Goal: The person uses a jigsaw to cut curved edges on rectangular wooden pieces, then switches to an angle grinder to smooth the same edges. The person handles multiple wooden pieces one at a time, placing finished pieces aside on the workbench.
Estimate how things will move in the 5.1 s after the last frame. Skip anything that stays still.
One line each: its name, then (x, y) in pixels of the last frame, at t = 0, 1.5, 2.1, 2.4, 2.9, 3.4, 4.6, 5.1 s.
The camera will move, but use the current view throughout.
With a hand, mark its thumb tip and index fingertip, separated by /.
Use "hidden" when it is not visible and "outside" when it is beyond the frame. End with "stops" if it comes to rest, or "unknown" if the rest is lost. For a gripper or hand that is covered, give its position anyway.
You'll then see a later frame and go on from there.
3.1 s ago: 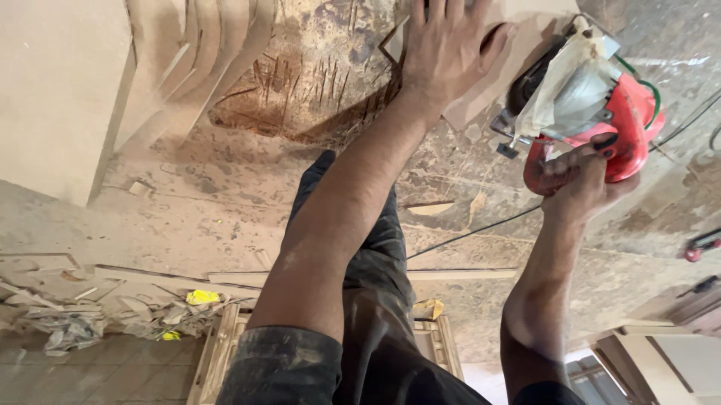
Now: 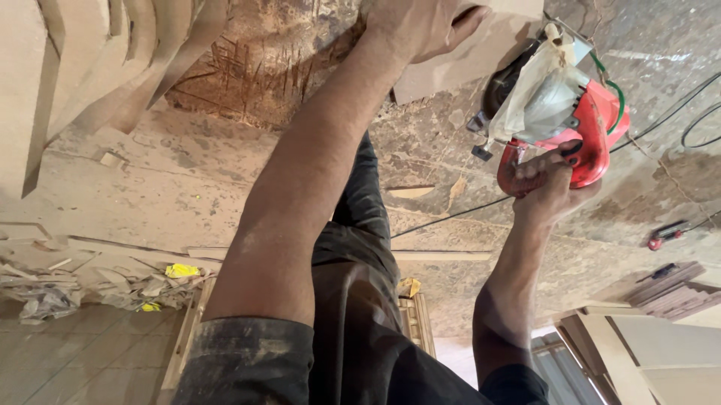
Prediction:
red handheld power saw: (554, 113) (586, 82) (599, 64) (600, 33) (623, 126) (590, 177) (606, 85) (570, 165)
square wooden board: hidden outside outside (455, 3) outside outside hidden hidden
right hand: (560, 158)/(567, 147) (595, 131)/(606, 114) (611, 111)/(614, 100) (618, 76)/(623, 64) (652, 143)/(647, 144) (631, 185)/(625, 196) (685, 86)/(685, 50) (621, 174)/(614, 153)

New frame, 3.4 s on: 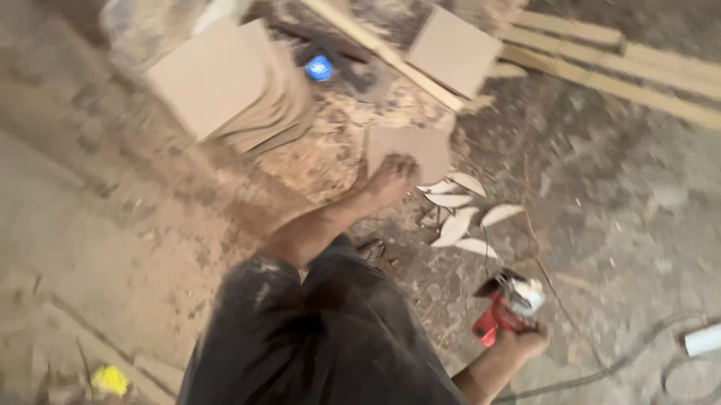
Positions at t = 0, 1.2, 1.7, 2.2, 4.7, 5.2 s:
red handheld power saw: (507, 307) (493, 227) (485, 285) (477, 285) (447, 236) (446, 229)
square wooden board: (408, 155) outside outside outside hidden hidden
square wooden board: (454, 52) (454, 52) (461, 40) (432, 80) hidden hidden
left hand: (408, 183)/(417, 155) (365, 101)/(357, 77) (449, 72)/(419, 26) (410, 106)/(402, 98) unknown
right hand: (537, 318)/(534, 326) (533, 232)/(529, 215) (520, 297)/(513, 282) (515, 299)/(508, 301) (450, 256)/(451, 258) (449, 252)/(449, 253)

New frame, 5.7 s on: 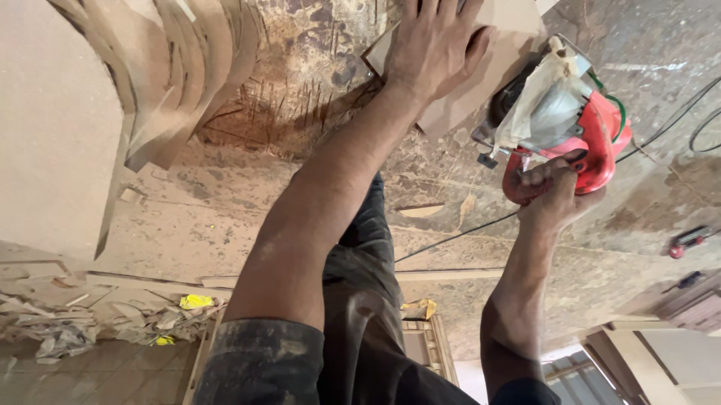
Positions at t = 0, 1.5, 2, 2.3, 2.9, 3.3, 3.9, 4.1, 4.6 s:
red handheld power saw: (558, 118) (559, 136) (559, 128) (560, 126) (560, 123) (563, 118) (576, 111) (582, 107) (588, 101)
square wooden board: (460, 54) hidden hidden hidden (462, 54) (464, 47) (464, 45) (463, 41) (465, 38)
right hand: (563, 162)/(568, 158) (560, 179)/(565, 167) (569, 172)/(578, 159) (572, 172)/(578, 159) (572, 170)/(576, 160) (574, 165)/(579, 155) (587, 157)/(596, 144) (593, 153)/(604, 141) (601, 146)/(607, 134)

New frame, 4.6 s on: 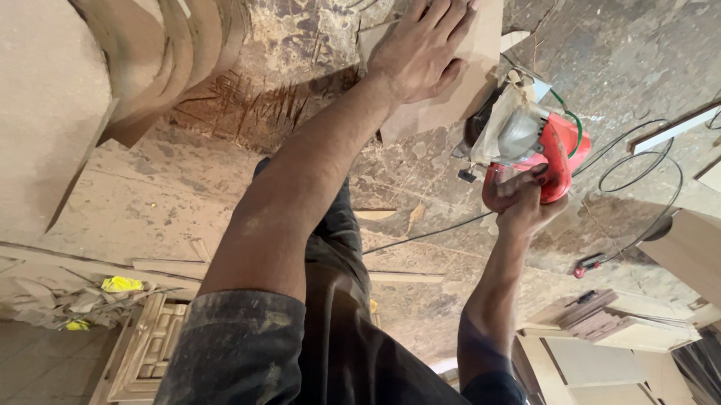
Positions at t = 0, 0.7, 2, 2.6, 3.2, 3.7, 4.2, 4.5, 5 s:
red handheld power saw: (523, 139) (526, 117) (522, 125) (574, 96) outside outside outside stops
square wooden board: (431, 68) (420, 67) (430, 70) (425, 65) (425, 57) (429, 58) (417, 49) (422, 45) (422, 45)
left hand: (458, 62)/(464, 4) (450, 64)/(456, 5) (450, 60)/(450, 8) (442, 57)/(445, 3) (437, 51)/outside (436, 42)/outside (433, 21)/outside (549, 67)/(557, 30) outside
right hand: (528, 179)/(533, 170) (533, 153)/(540, 145) (531, 164)/(530, 152) (594, 125)/(592, 123) outside outside (675, 47)/(671, 62) (671, 146)/(664, 152) outside

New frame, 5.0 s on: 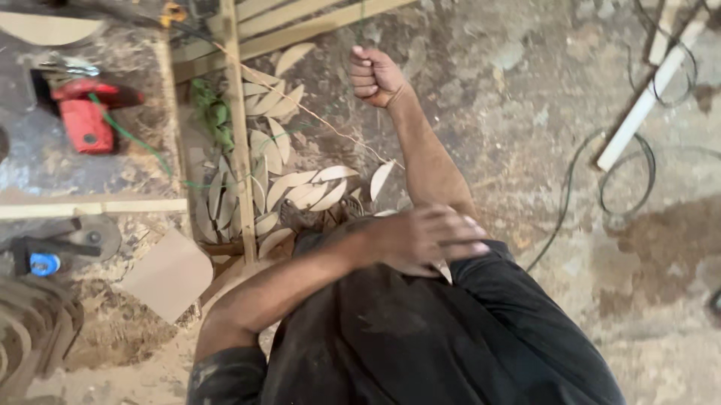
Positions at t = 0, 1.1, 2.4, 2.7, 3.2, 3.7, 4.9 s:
angle grinder: (118, 10) outside (346, 162) (314, 260) (289, 370) (240, 382) (278, 284)
left hand: (437, 277)/(482, 249) (225, 190)/(201, 182) (371, 240)/(384, 223) (343, 308)/(364, 284) outside/(286, 355) outside/(243, 368) (183, 270)/(155, 257)
right hand: (343, 32)/(362, 54) (137, 11)/outside (383, 143)/(336, 111) (351, 245)/(311, 216) (299, 354)/(301, 320) (252, 355)/(248, 333) (275, 287)/(276, 258)

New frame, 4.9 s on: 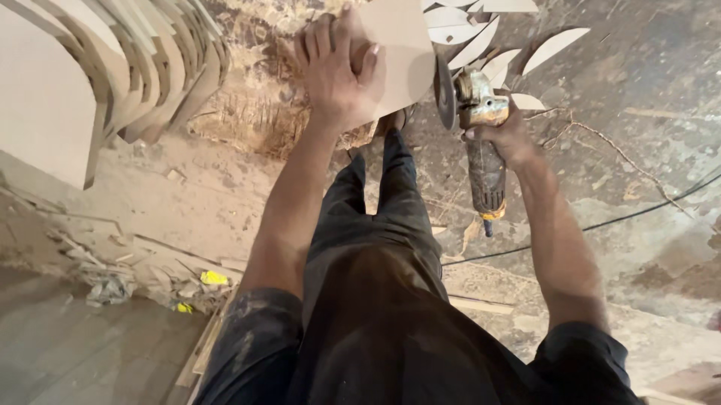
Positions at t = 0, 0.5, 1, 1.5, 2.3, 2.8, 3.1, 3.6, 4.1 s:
square wooden board: (377, 56) (377, 60) (379, 58) (377, 58) (375, 63) (366, 67) stops
angle grinder: (481, 133) (487, 125) (466, 159) (488, 119) (445, 156) (450, 160) (470, 129) (448, 157) (439, 165)
right hand: (472, 134)/(480, 94) (475, 126)/(486, 81) (451, 156)/(466, 123) (471, 122)/(482, 77) (440, 151)/(455, 127) (446, 156)/(456, 138) (459, 126)/(475, 90) (438, 152)/(460, 122) (435, 159)/(440, 142)

